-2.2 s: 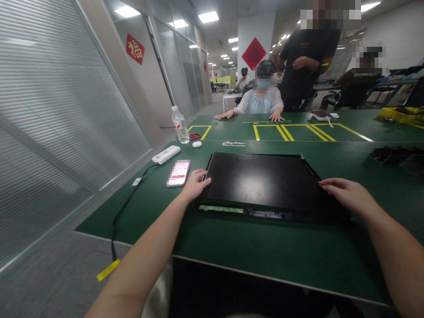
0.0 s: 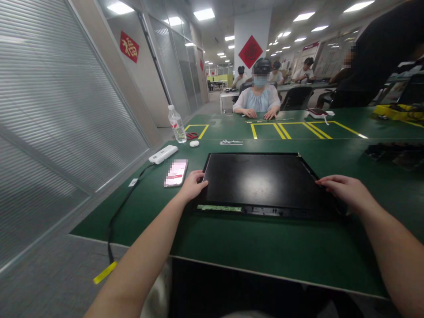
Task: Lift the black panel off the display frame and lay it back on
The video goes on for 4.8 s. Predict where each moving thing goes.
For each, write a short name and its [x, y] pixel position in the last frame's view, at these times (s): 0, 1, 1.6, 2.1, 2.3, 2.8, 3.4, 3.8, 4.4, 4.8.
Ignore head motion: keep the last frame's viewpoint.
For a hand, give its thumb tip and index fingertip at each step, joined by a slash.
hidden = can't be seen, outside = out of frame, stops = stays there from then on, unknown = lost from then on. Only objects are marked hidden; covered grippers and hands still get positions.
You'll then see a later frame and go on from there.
left hand: [207, 182]/[208, 178] [209, 183]/[208, 178] [208, 185]/[208, 173] [203, 181]/[202, 174] [204, 181]/[203, 178] [202, 180]/[208, 177] [204, 174]/[203, 168] [210, 175]/[199, 166] [208, 171]/[207, 166] [208, 172]/[209, 164]
right hand: [321, 183]/[319, 183] [321, 183]/[319, 183] [321, 183]/[318, 183] [330, 181]/[326, 181] [326, 182]/[324, 181] [320, 185]/[316, 183] stops

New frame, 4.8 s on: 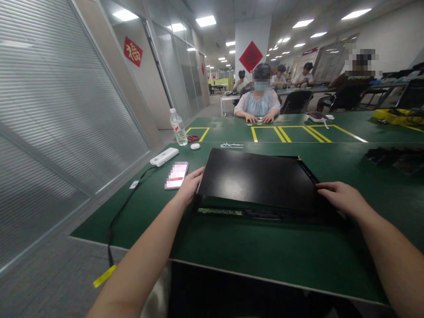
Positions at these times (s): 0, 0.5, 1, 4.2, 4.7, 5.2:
left hand: [208, 175]/[209, 167] [210, 176]/[212, 163] [209, 177]/[210, 159] [213, 190]/[213, 182] [212, 187]/[213, 179] [211, 185]/[213, 176]

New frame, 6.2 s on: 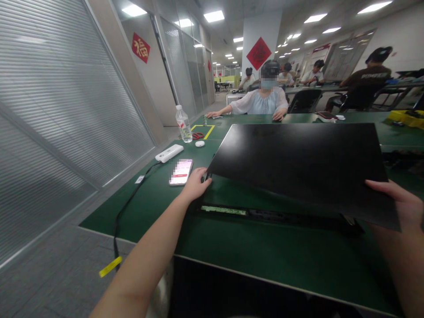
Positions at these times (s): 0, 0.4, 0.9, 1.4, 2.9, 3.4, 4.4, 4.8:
black rectangular display panel: [298, 163] [296, 164] [278, 161] [281, 148] [272, 173] [271, 174] [259, 178] [258, 178]
left hand: [210, 179]/[212, 172] [202, 168]/[204, 164] [207, 168]/[204, 164] [209, 169]/[203, 164] [220, 184]/[213, 168] [220, 185]/[214, 170] [211, 174]/[208, 164] [210, 175]/[207, 163]
right hand: [361, 180]/[363, 177] [360, 183]/[365, 177] [342, 188]/[343, 174] [336, 184]/[346, 167] [325, 189]/[327, 179] [322, 189]/[323, 177] [327, 182]/[330, 168] [330, 178]/[327, 171]

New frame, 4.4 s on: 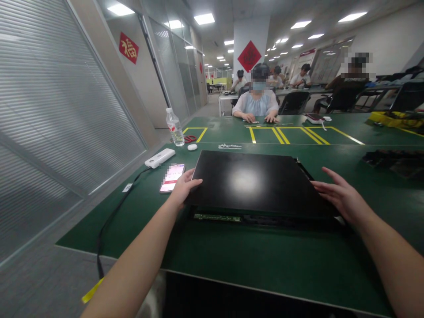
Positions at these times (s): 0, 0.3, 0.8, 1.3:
right hand: [318, 183]/[320, 169] [321, 179]/[317, 172] [323, 178]/[320, 175] [320, 176]/[315, 177]

